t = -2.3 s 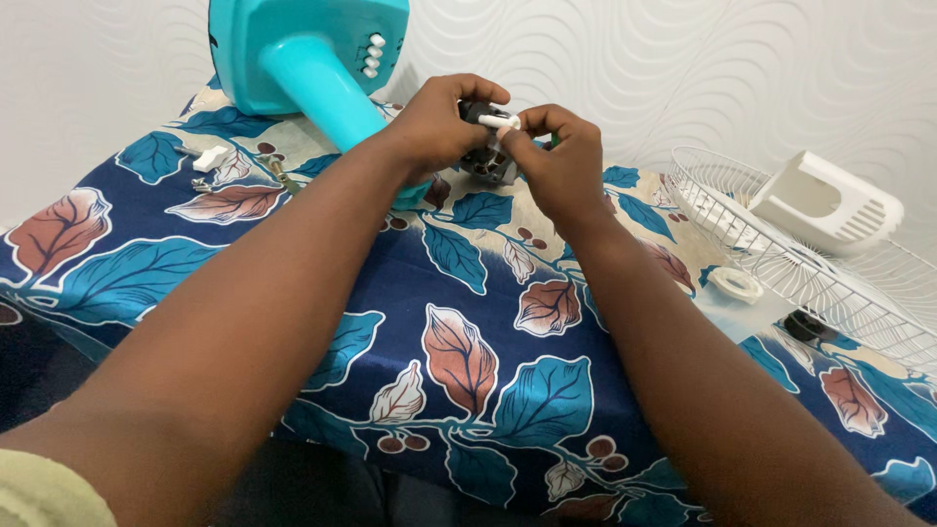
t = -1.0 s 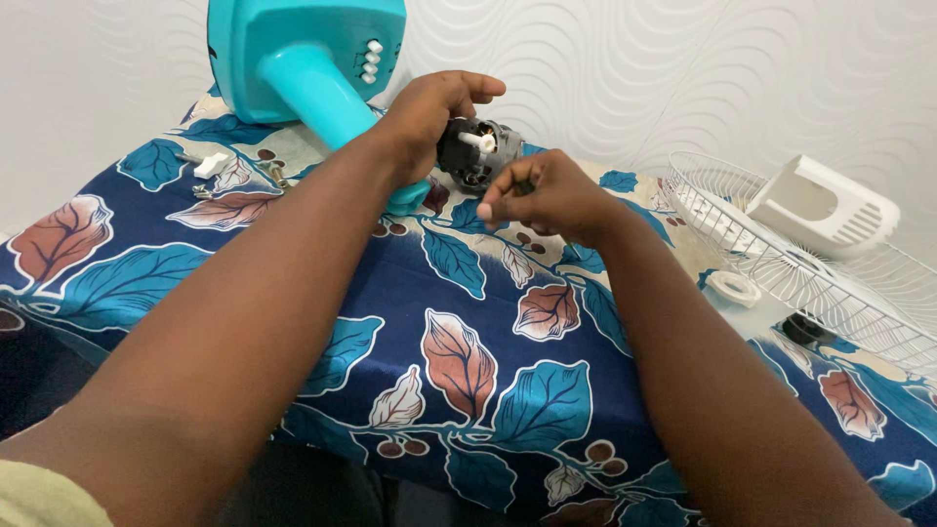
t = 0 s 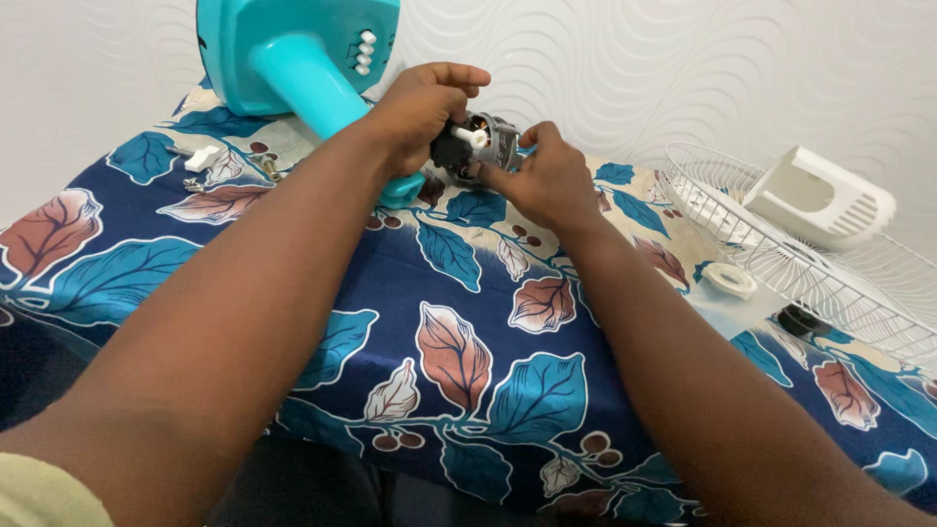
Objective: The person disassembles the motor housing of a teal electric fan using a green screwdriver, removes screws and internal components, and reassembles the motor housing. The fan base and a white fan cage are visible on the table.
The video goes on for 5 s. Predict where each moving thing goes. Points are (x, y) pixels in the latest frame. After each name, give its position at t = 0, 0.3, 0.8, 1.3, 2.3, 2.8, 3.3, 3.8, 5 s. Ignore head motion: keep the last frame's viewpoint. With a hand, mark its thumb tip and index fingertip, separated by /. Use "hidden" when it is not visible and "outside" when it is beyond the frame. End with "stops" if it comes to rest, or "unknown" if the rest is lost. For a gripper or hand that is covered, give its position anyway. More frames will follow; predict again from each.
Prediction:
grey fan motor with black gearbox: (477, 148) (481, 149) (497, 143) (496, 146) (493, 149) (483, 150) (488, 149) stops
white oscillation knob: (470, 136) (475, 138) (497, 133) (487, 148) (491, 146) (484, 141) (491, 152) (491, 152) (483, 148)
black gearbox cover: (451, 149) (454, 150) (473, 146) stops
left hand: (461, 116)/(487, 83) (469, 116)/(491, 83) (472, 132)/(494, 98) (477, 182)/(478, 114) (455, 179)/(467, 123) (457, 180)/(477, 121) (470, 162)/(479, 136) (467, 158)/(478, 138) (473, 166)/(452, 134)
right hand: (476, 175)/(527, 149) (485, 173)/(513, 150) (499, 162)/(531, 143) (492, 178)/(531, 152) (513, 162)/(543, 138) (489, 142)/(514, 173) (488, 164)/(506, 164) (487, 163)/(506, 162) (491, 151)/(508, 174)

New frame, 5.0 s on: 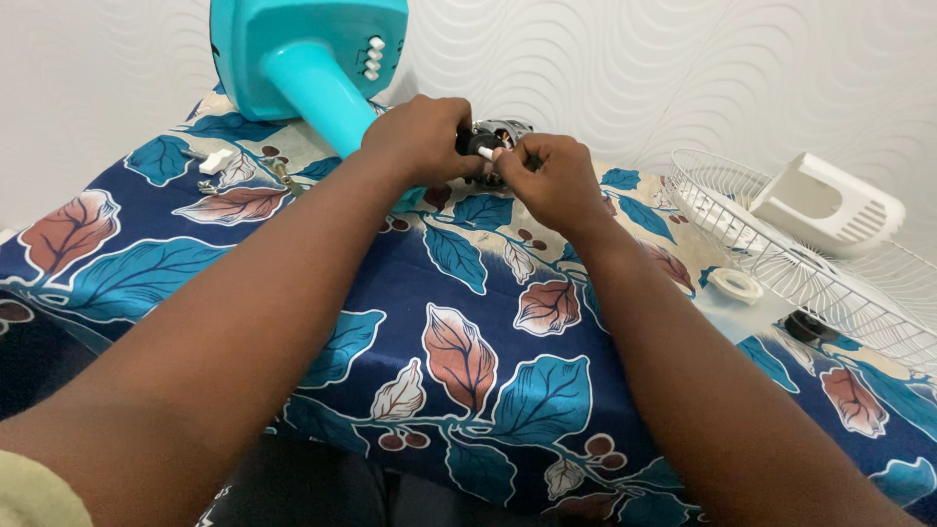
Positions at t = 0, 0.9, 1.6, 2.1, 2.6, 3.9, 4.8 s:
white oscillation knob: (489, 152) (488, 152) (500, 162) (505, 162) (538, 158) (522, 126) (538, 126)
black gearbox cover: (479, 148) (480, 157) (486, 152) (483, 161) (504, 165) (503, 129) (508, 128)
white plastic gear shaft: hidden hidden hidden hidden (490, 155) (492, 110) (493, 121)
green screwdriver: hidden hidden hidden hidden hidden (558, 210) (561, 146)
left hand: (480, 170)/(459, 138) (472, 184)/(477, 129) (473, 181)/(490, 117) (449, 185)/(467, 128) (447, 186)/(471, 130) (484, 89)/(469, 97) (485, 89)/(468, 130)
right hand: (497, 155)/(514, 177) (496, 153)/(511, 177) (473, 168)/(498, 121) (486, 161)/(497, 153) (519, 160)/(527, 156) (530, 122)/(525, 145) (525, 121)/(529, 126)

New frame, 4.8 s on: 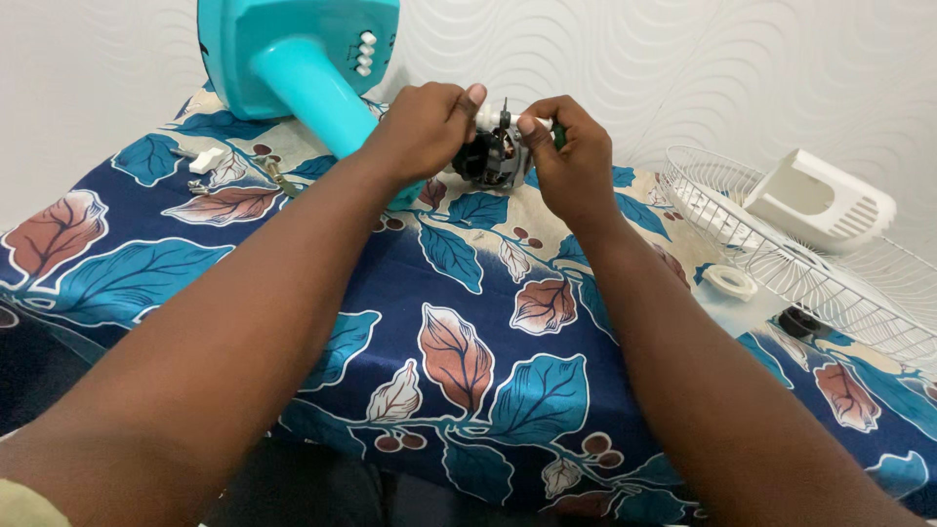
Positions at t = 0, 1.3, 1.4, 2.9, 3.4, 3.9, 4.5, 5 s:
white plastic gear shaft: (489, 117) (498, 102) stops
left hand: (480, 84)/(463, 126) (474, 80)/(469, 97) stops
right hand: (521, 117)/(526, 122) (535, 112)/(533, 125) (531, 116)/(532, 124) (538, 113)/(538, 117) stops

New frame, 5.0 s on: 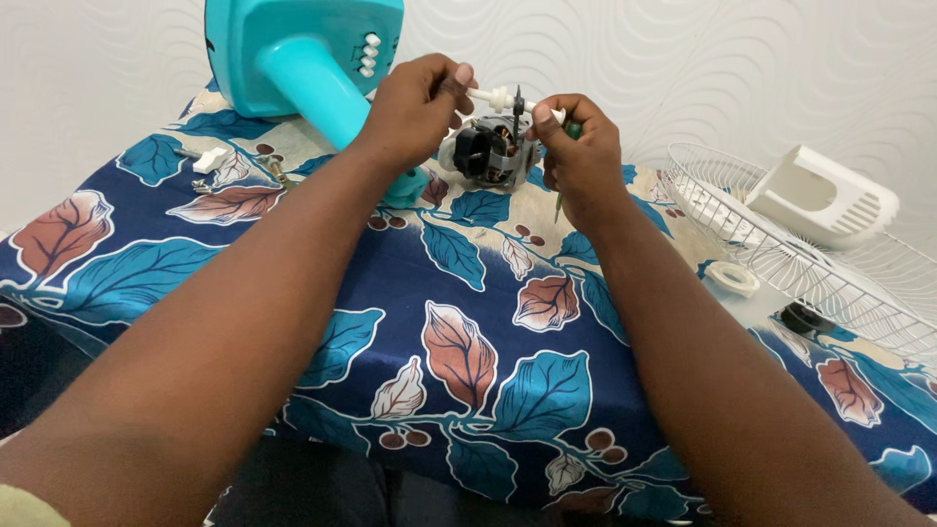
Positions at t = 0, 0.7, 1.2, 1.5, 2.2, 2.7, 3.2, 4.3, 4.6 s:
white oscillation knob: (548, 113) (551, 111) (552, 109) (552, 111) (552, 110) (532, 137) (475, 206) (478, 214) (478, 214)
black gearbox cover: (517, 113) (519, 112) (518, 110) (517, 112) (513, 112) (504, 97) (505, 100) (537, 119) (553, 147)
white plastic gear shaft: (499, 98) (501, 99) (501, 97) (500, 99) (496, 100) (487, 83) (487, 84) (496, 93) (498, 91)
green screwdriver: (567, 148) (570, 145) (570, 145) (571, 147) (570, 149) (564, 154) (522, 177) (570, 145) (581, 148)
left hand: (471, 73)/(469, 91) (477, 87)/(473, 81) (477, 87)/(474, 94) (478, 99)/(476, 86) (478, 102)/(474, 94) (467, 85)/(466, 76) (468, 85)/(467, 75) (474, 87)/(473, 87) (476, 85)/(473, 87)
right hand: (540, 106)/(538, 113) (544, 103)/(539, 114) (545, 101)/(540, 114) (549, 100)/(540, 119) (549, 97)/(541, 121) (523, 143)/(529, 137) (486, 209)/(502, 204) (517, 133)/(532, 97) (537, 164)/(563, 151)

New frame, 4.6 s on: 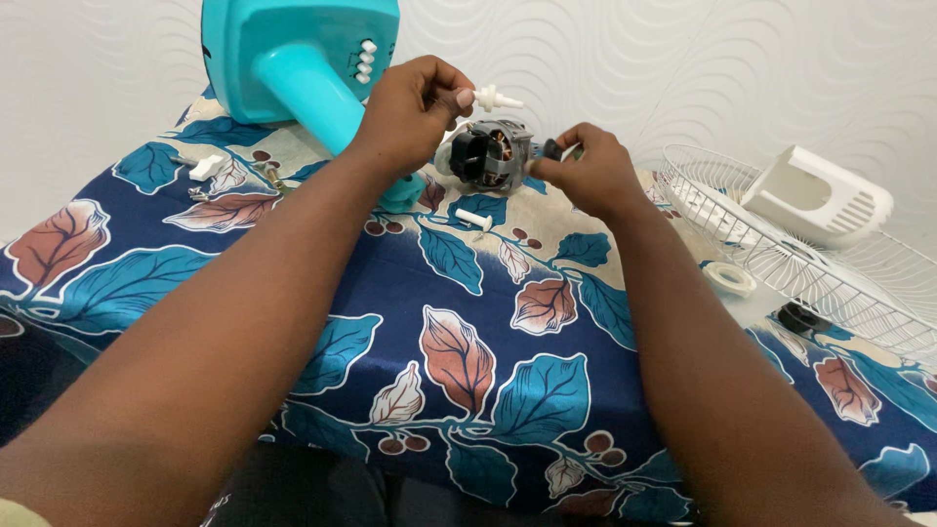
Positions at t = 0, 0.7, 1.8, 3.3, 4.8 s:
black gearbox cover: (548, 152) (565, 216) (565, 216) (565, 216) hidden
white plastic gear shaft: (492, 98) (496, 124) (555, 117) (592, 206) hidden
green screwdriver: (575, 152) hidden (574, 201) hidden (514, 196)
left hand: (470, 92)/(467, 95) (479, 108)/(475, 113) (502, 167)/(480, 167) (507, 164)/(478, 166) (482, 188)/(469, 174)
right hand: (532, 169)/(557, 156) (535, 133)/(532, 153) (581, 95)/(568, 121) (574, 187)/(597, 200) (486, 218)/(491, 219)

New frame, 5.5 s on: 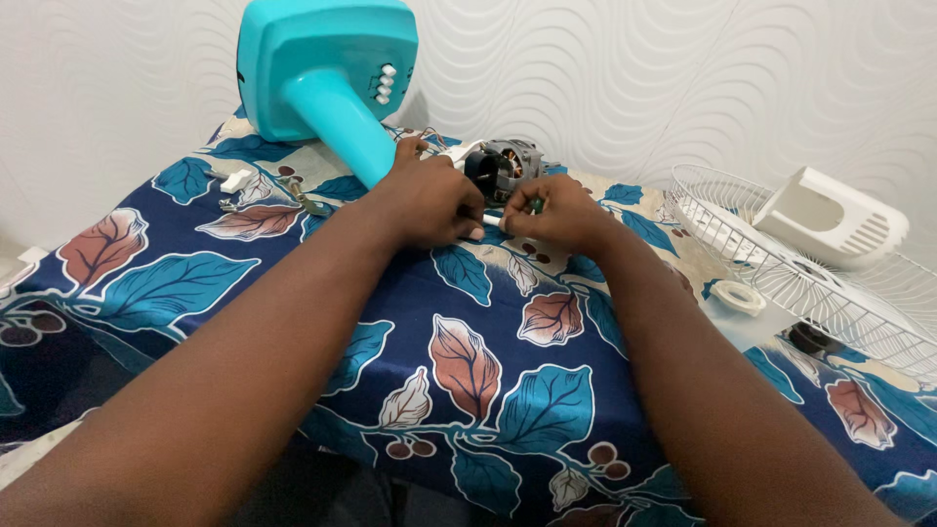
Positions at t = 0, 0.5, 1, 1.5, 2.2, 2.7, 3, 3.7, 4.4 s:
left hand: (472, 238)/(469, 230) (472, 234)/(469, 234) (395, 198)/(385, 187) (373, 234)/(360, 230) (277, 195)/(271, 191) (237, 202)/(239, 190) (235, 219)/(227, 195) (483, 260)/(471, 250) (426, 218)/(418, 216)

